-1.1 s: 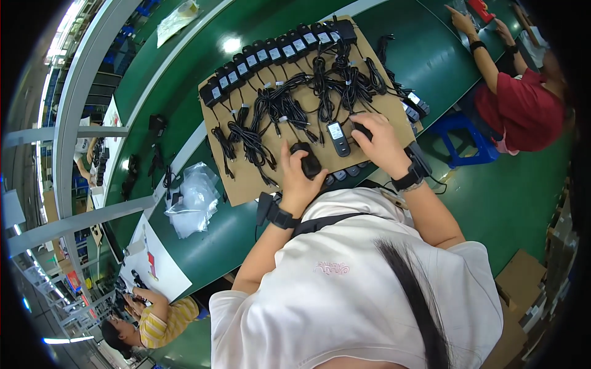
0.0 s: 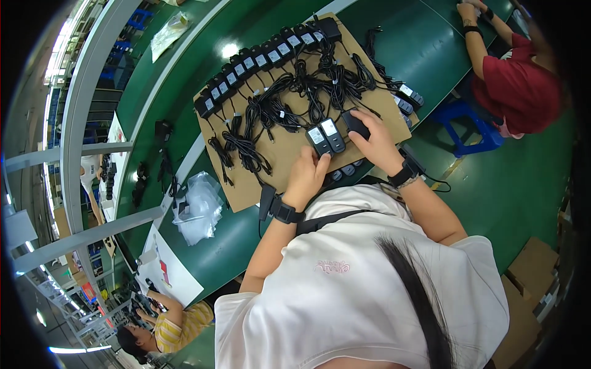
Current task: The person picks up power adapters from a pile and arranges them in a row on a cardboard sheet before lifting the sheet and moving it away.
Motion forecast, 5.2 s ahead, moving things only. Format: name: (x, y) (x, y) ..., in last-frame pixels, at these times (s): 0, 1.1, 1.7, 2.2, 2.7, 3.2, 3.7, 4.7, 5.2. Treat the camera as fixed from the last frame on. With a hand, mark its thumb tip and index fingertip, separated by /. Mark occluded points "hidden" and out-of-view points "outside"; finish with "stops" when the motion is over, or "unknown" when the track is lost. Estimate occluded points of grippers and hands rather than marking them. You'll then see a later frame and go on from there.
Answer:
cardboard sheet loaded with power adapters: (300, 111) (300, 111) (292, 112) (290, 111) (285, 116) (277, 120) (263, 124) (143, 107) (115, 149)
black power adapter with white label: (319, 141) (319, 147) (327, 150) (327, 153) (327, 154) (326, 150) (339, 122) (142, 119) hidden
black power adapter: (356, 125) (354, 125) (360, 129) (361, 132) (363, 129) (367, 124) (380, 99) (157, 87) hidden
left hand: (326, 155)/(314, 159) (206, 169)/(198, 170) (210, 141)/(216, 141) (210, 140)/(214, 135) (205, 140)/(207, 133) (195, 134)/(197, 128) (191, 130)/(201, 125) (105, 165)/(104, 159) (98, 178)/(99, 172)
right hand: (353, 132)/(355, 111) (393, 79)/(397, 64) (363, 52)/(365, 58) (364, 56)/(358, 57) (361, 47)/(353, 42) (362, 41)/(354, 40) (339, 60)/(332, 59) (158, 39)/(163, 35) (186, 45)/(190, 41)

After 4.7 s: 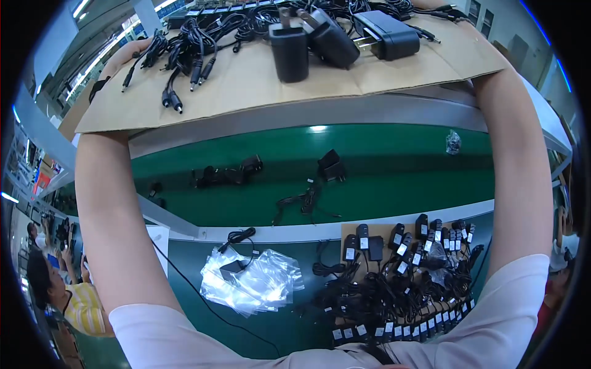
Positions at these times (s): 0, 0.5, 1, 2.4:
cardboard sheet loaded with power adapters: (291, 51) (186, 58) (226, 28) (226, 28)
left hand: (139, 53)/(150, 44) (120, 73)/(133, 70) (99, 217)/(99, 201) (318, 308)/(313, 305)
right hand: (394, 4)/(399, 10) (444, 48)/(437, 51) (559, 220)/(553, 195) (479, 212)/(485, 201)

